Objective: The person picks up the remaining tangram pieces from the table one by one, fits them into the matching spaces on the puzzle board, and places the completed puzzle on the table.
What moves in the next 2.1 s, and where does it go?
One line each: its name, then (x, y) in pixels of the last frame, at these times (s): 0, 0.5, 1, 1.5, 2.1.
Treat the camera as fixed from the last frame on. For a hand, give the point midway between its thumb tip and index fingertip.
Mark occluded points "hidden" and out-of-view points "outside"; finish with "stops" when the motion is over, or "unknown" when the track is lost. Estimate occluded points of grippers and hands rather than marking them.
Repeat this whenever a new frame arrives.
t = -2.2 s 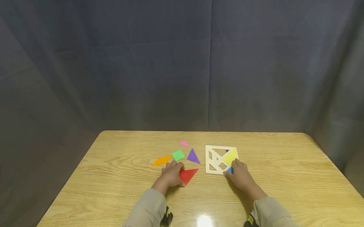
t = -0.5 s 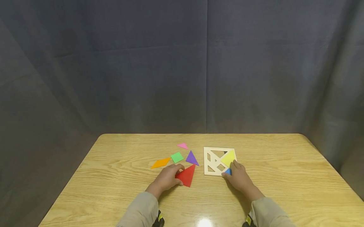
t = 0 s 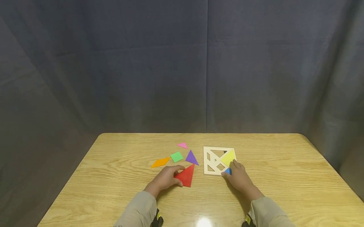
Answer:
large red triangle piece: (186, 175) (187, 174) (192, 168) (195, 166) (199, 160)
left hand: (185, 173) (187, 169) (189, 162) (191, 161) (195, 157)

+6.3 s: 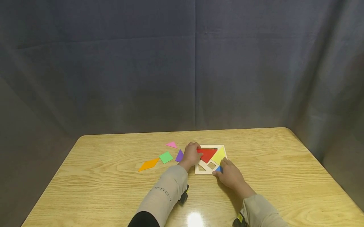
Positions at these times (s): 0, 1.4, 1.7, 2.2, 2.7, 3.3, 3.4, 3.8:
left hand: (202, 149) (207, 156) (210, 155) (210, 154) (211, 153) (210, 152) (209, 152) (203, 150)

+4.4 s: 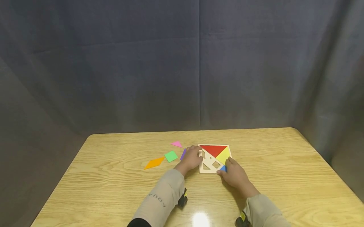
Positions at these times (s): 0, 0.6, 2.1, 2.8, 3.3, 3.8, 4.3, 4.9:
left hand: (201, 150) (197, 152) (175, 154) (168, 157) (164, 158) (162, 158) (161, 160) (160, 162)

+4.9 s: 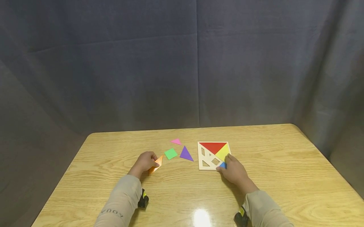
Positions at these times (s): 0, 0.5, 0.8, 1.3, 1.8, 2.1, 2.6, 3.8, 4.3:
orange parallelogram piece: (156, 165) (157, 165) (162, 165) (167, 164) (170, 163) (172, 163) (175, 162) (183, 159) (186, 158)
left hand: (160, 160) (160, 158) (164, 158) (167, 156) (170, 156) (172, 156) (174, 155) (182, 153) (184, 152)

